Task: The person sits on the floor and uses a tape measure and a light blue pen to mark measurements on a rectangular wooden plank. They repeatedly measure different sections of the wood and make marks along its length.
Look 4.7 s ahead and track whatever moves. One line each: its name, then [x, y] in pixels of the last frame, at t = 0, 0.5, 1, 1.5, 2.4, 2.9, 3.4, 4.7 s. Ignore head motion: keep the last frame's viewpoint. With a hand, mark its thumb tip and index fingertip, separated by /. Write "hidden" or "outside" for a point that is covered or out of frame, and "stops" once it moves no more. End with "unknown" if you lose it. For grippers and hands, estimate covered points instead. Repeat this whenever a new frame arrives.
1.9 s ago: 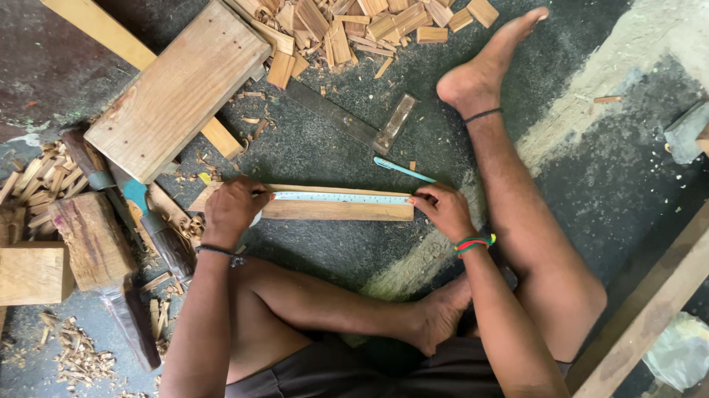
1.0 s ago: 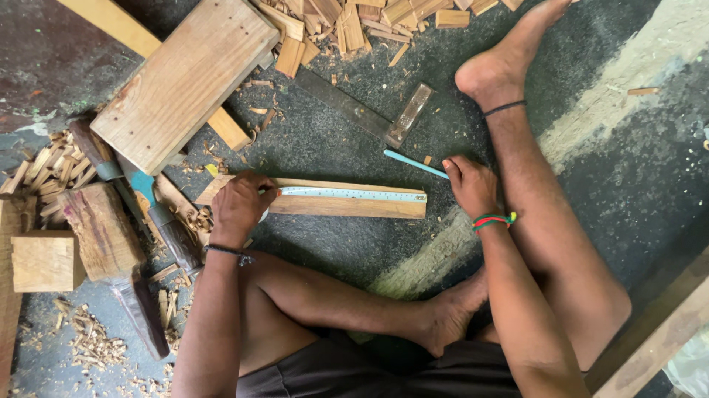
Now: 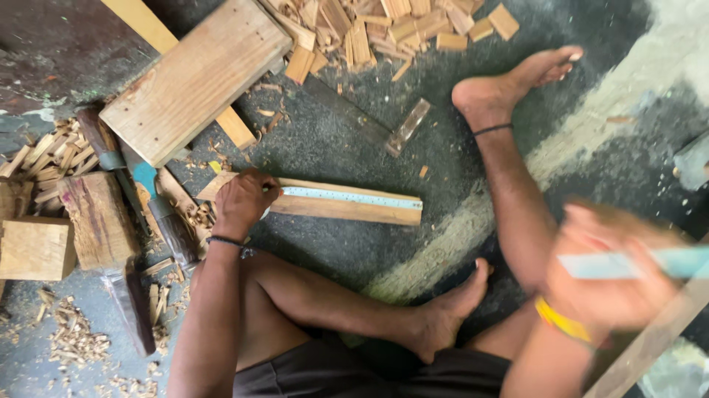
light blue pen: [642, 263] hidden hidden hidden [439, 227] [441, 217] [456, 211] [471, 213]
left hand: [279, 190]/[275, 187] [279, 192]/[276, 188] [279, 191]/[277, 188] [275, 199]/[272, 199] [276, 199]/[270, 195] [274, 200]/[268, 197] stops
right hand: [545, 63]/[585, 68] [560, 51]/[552, 63] [567, 35]/[525, 40] [472, 79]/[553, 43] [430, 216]/[418, 204] [414, 190]/[419, 189] [424, 192]/[425, 181] [429, 199]/[429, 189]

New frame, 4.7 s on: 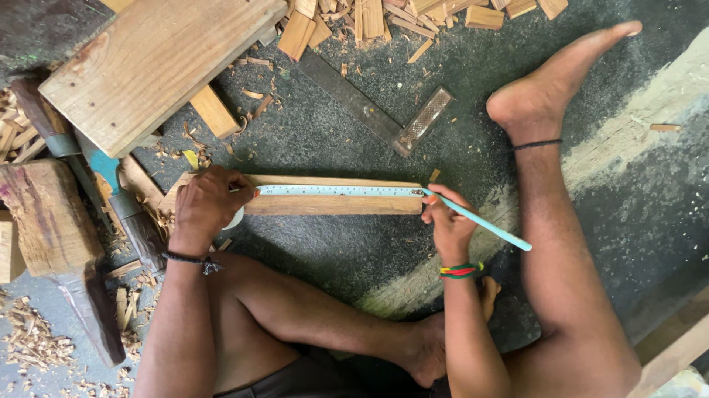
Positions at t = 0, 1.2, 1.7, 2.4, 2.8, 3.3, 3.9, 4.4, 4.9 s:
light blue pen: [476, 219] [458, 217] [462, 214] [460, 215] stops
right hand: [431, 197]/[433, 186] [412, 204]/[409, 196] stops

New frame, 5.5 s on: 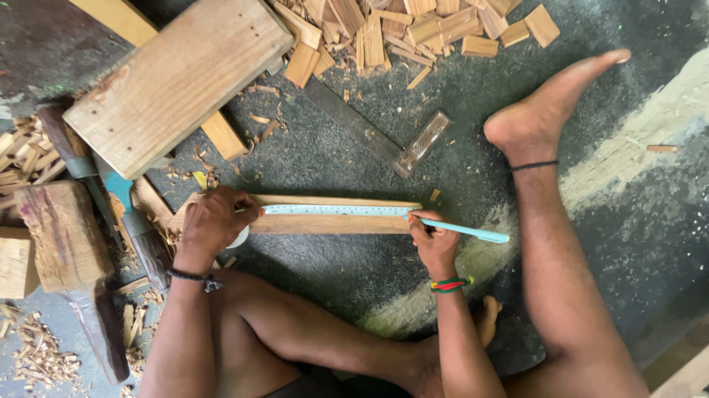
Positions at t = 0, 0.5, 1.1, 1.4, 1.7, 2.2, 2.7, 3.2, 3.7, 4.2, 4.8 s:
light blue pen: [459, 229] [457, 227] [458, 225] [458, 226] [476, 234] [439, 233] [430, 230] [431, 230] [430, 229] [432, 228] [434, 224]
right hand: [412, 219]/[411, 213] [411, 217]/[409, 211] [411, 217]/[410, 211] [410, 218]/[409, 213] [430, 210]/[428, 204] [423, 205]/[435, 190] [410, 208]/[424, 196] [413, 207]/[425, 198] [411, 205]/[424, 198] stops

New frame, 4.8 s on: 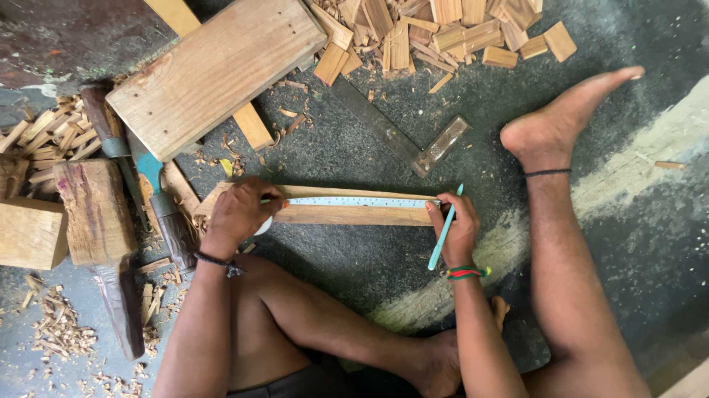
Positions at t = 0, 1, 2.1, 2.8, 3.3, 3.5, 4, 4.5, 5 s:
light blue pen: [446, 227] [421, 255] [440, 267] [441, 266] [440, 263] [437, 263] [438, 249] [441, 250] [439, 238]
white tape measure: [312, 203] [280, 215] [235, 221] [245, 233] [242, 234] [244, 232] [273, 211] [259, 205] [248, 204]
narrow wooden plank with angled end: [319, 206] [348, 203] [375, 200] [378, 200] [377, 199] [377, 197] [383, 177] [387, 180] [379, 172]
left hand: [285, 202]/[279, 198] [269, 226]/[267, 223] [221, 230]/[209, 232] [216, 245]/[213, 256] [223, 243]/[211, 255] [231, 240]/[213, 250] [261, 219]/[249, 224] [247, 212]/[235, 216] [240, 212]/[229, 215]
right hand: [428, 203]/[440, 198] [401, 236]/[429, 235] [421, 245]/[447, 249] [421, 243]/[447, 247] [419, 242]/[446, 246] [420, 241]/[445, 244] [423, 223]/[448, 230] [425, 225]/[449, 231] [424, 216]/[448, 221]

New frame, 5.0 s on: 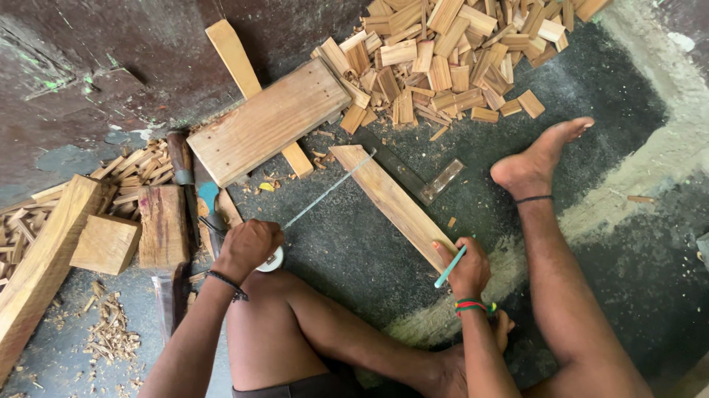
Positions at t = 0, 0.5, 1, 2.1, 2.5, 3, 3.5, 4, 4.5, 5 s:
light blue pen: [452, 265] [452, 256] [452, 253] [472, 260] [467, 227] [457, 229] [458, 246] [461, 244] [456, 237] [453, 236]
white tape measure: [288, 228] [284, 224] [283, 225] [349, 275] [351, 279] [348, 283] [348, 282] [350, 294] [356, 299] [359, 300]
left hand: [282, 233]/[272, 237] [276, 231]/[273, 232] [275, 232]/[273, 232] [345, 280]/[336, 279] [343, 280]/[330, 278] [341, 285]/[328, 284] [341, 285]/[330, 289] [347, 296]/[334, 301] [352, 301]/[337, 307] [355, 303]/[342, 309]
right hand: [437, 245]/[459, 249] [434, 236]/[458, 241] [435, 234]/[457, 239] [454, 242]/[464, 231] [449, 206]/[454, 198] [441, 204]/[443, 204] [446, 223]/[460, 228] [454, 215]/[464, 223] [452, 210]/[459, 219] [451, 210]/[458, 218]

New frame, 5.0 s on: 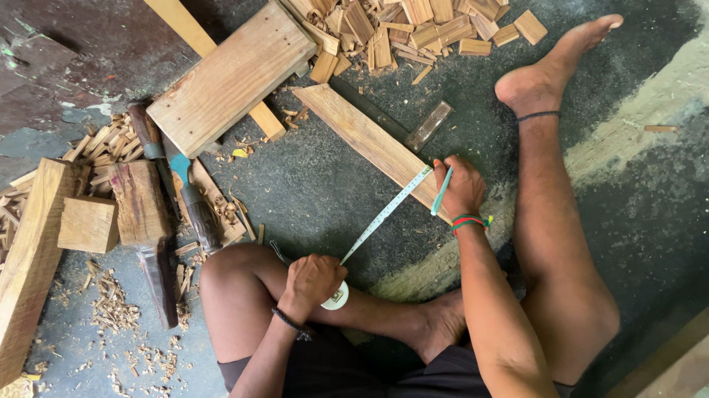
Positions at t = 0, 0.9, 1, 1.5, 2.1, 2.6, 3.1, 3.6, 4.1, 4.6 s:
light blue pen: [442, 189] [444, 190] [443, 190] [443, 191] [446, 196] [449, 209] [434, 218] [413, 218] [485, 200] [434, 217]
white tape measure: [347, 262] [347, 265] [346, 266] [347, 267] [348, 268] [335, 248] [341, 249] [329, 252] [323, 209] [330, 207]
narrow wooden plank with angled end: [377, 148] [375, 149] [375, 149] [375, 150] [378, 154] [380, 157] [362, 185] [349, 216] [353, 214] [339, 217]
left hand: [341, 266]/[330, 272] [343, 268]/[330, 277] [343, 269]/[329, 277] [343, 270]/[330, 277] [343, 268]/[334, 275] [329, 254]/[329, 258] [333, 258]/[334, 258] [325, 258]/[322, 261] [305, 214]/[306, 212] [324, 210]/[319, 213]
right hand: [438, 160]/[447, 169] [423, 170]/[439, 172] [423, 169]/[439, 171] [422, 170]/[439, 173] [426, 170]/[442, 174] [444, 180]/[445, 178] [428, 198]/[428, 195] [406, 194]/[415, 196] [481, 165]/[481, 168] [432, 193]/[438, 193]

